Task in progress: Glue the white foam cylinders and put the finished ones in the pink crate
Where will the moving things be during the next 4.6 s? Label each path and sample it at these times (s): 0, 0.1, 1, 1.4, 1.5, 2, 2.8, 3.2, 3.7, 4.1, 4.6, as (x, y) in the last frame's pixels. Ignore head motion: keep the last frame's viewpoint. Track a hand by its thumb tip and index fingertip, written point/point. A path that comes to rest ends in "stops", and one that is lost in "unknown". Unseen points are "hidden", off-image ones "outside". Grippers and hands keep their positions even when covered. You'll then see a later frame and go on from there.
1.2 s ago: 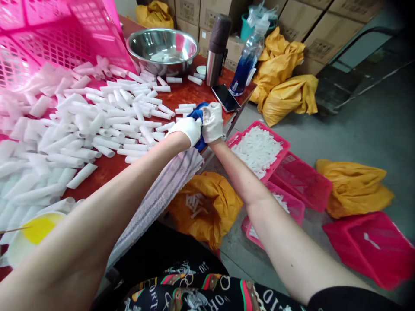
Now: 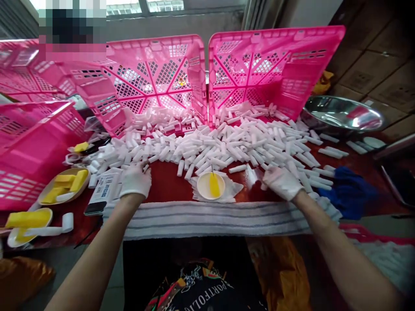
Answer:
white foam cylinder: hidden (255, 181) (220, 182) (218, 186) (217, 188) (218, 195) (222, 198) (246, 221) hidden hidden hidden
white foam cylinder: hidden hidden (172, 181) (178, 181) (178, 182) (180, 181) (209, 200) (238, 220) hidden hidden hidden
white foam cylinder: (238, 168) (238, 168) (238, 168) (238, 168) (238, 168) (238, 168) (238, 168) (238, 168) (236, 171) (220, 177) (218, 186)
white foam cylinder: hidden hidden hidden hidden hidden hidden hidden hidden hidden (169, 175) (183, 185)
left hand: (149, 168)/(146, 162) (154, 154)/(150, 146) (163, 175)/(160, 168) (171, 177)/(171, 169) (171, 180)/(177, 172) (183, 182)/(181, 178) (212, 202)/(212, 201) (240, 214)/(239, 220) (167, 175)/(161, 169) (173, 175)/(170, 171) (188, 185)/(184, 180)

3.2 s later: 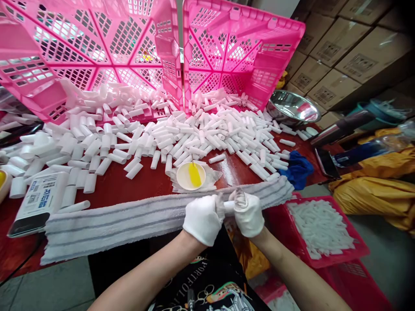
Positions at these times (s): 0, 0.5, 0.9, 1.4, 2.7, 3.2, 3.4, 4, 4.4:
white foam cylinder: (217, 158) (216, 160) (202, 168) (199, 176) (207, 196) (252, 220) hidden hidden hidden
white foam cylinder: hidden hidden (142, 169) (161, 179) (197, 197) (242, 223) hidden hidden hidden
white foam cylinder: hidden hidden hidden (136, 172) (136, 172) (142, 173) (145, 174) (158, 177) (165, 181)
left hand: (225, 201)/(222, 207) (141, 170)/(132, 163) (148, 170)/(143, 165) (169, 179)/(163, 174) (191, 185)/(196, 201) (164, 177)/(157, 170) (150, 175)/(144, 170) (168, 177)/(162, 173) (174, 177)/(173, 177)
right hand: (239, 191)/(234, 205) (220, 161)/(220, 159) (208, 168)/(205, 164) (204, 179)/(203, 172) (207, 185)/(210, 194) (257, 178)/(265, 183) unknown

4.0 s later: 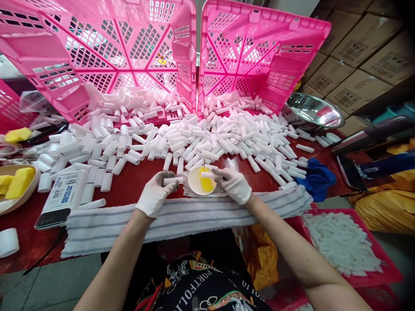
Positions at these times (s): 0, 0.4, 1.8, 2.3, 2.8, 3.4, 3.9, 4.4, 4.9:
white foam cylinder: (209, 175) (211, 181) (218, 201) (254, 227) hidden hidden hidden hidden hidden
white foam cylinder: (172, 181) (179, 184) (208, 204) (243, 236) hidden hidden hidden hidden hidden
white foam cylinder: hidden hidden hidden hidden hidden (211, 176) (210, 181) (209, 192) (218, 197)
white foam cylinder: hidden hidden hidden hidden hidden (156, 172) (180, 179) (174, 181) (206, 198)
left hand: (180, 181)/(173, 175) (185, 180)/(184, 179) (204, 190)/(203, 206) (213, 195)/(215, 194) (152, 157)/(145, 150) (160, 174)/(156, 168) (181, 184)/(179, 177) (179, 180)/(176, 171) (204, 191)/(204, 197)
right hand: (214, 178)/(211, 170) (214, 181)/(212, 178) (222, 190)/(224, 198) (246, 207)/(257, 219) (249, 167)/(252, 168) (214, 177)/(214, 173) (216, 183)/(214, 177) (212, 193)/(215, 194) (220, 190)/(221, 193)

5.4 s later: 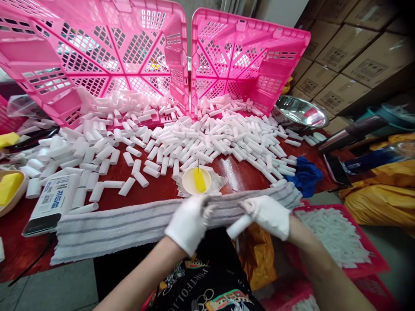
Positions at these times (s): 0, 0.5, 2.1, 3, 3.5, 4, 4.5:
white foam cylinder: hidden hidden (202, 192) (220, 209) hidden hidden hidden
white foam cylinder: (141, 179) (145, 179) (175, 187) (213, 210) hidden hidden hidden
white foam cylinder: hidden hidden hidden hidden hidden (220, 149) (204, 177)
white foam cylinder: (127, 186) (127, 186) (127, 186) (127, 186) (134, 184) (139, 183) (172, 179)
left hand: (204, 201)/(205, 197) (146, 181)/(151, 176) (185, 187)/(180, 181) (205, 194)/(208, 205) (158, 188)/(151, 180) (145, 184)/(140, 182) (180, 178)/(178, 176)

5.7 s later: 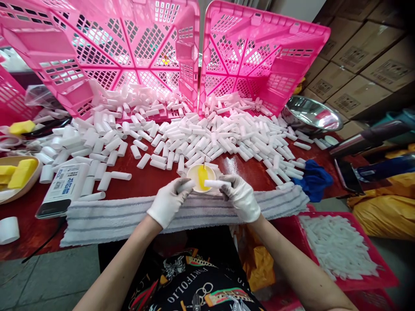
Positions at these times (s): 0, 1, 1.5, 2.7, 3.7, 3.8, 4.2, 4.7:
white foam cylinder: hidden hidden hidden (206, 183) (217, 201) (217, 202) (257, 230) hidden
white foam cylinder: hidden hidden (164, 169) (180, 174) (205, 201) (209, 202) (243, 233) hidden
white foam cylinder: hidden hidden hidden (151, 190) (151, 190) (151, 190) (151, 190) (158, 183)
left hand: (194, 188)/(191, 181) (165, 170)/(168, 164) (168, 172)/(165, 165) (187, 175)/(183, 171) (202, 186)/(201, 203) (203, 186)/(204, 202) (198, 194)/(196, 188) (162, 185)/(159, 180)
right hand: (220, 185)/(219, 182) (245, 173)/(249, 178) (235, 150)/(238, 151) (211, 185)/(210, 177) (219, 192)/(222, 199) (220, 191)/(221, 199) unknown

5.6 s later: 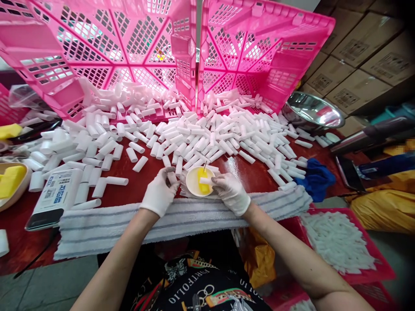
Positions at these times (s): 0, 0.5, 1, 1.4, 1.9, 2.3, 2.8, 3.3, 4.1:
white foam cylinder: (207, 181) (208, 185) (212, 195) (218, 208) (251, 234) hidden hidden hidden hidden
white foam cylinder: (172, 178) (176, 183) (185, 193) (205, 209) (240, 222) hidden hidden hidden hidden
white foam cylinder: (247, 156) (247, 156) (247, 156) (247, 156) (247, 156) (229, 166) (207, 177) (208, 184) hidden
white foam cylinder: (141, 163) (141, 163) (141, 163) (141, 163) (141, 163) (145, 162) (169, 180) (178, 181) (175, 188)
left hand: (179, 181)/(174, 172) (181, 186)/(178, 178) (195, 195)/(190, 186) (205, 198)/(206, 208) (190, 183)/(194, 177) (151, 165)/(146, 160) (176, 177)/(174, 175) (185, 178)/(180, 175) (184, 186)/(179, 184)
right hand: (211, 184)/(209, 181) (212, 188)/(212, 181) (217, 193)/(216, 189) (220, 199)/(224, 205) unknown

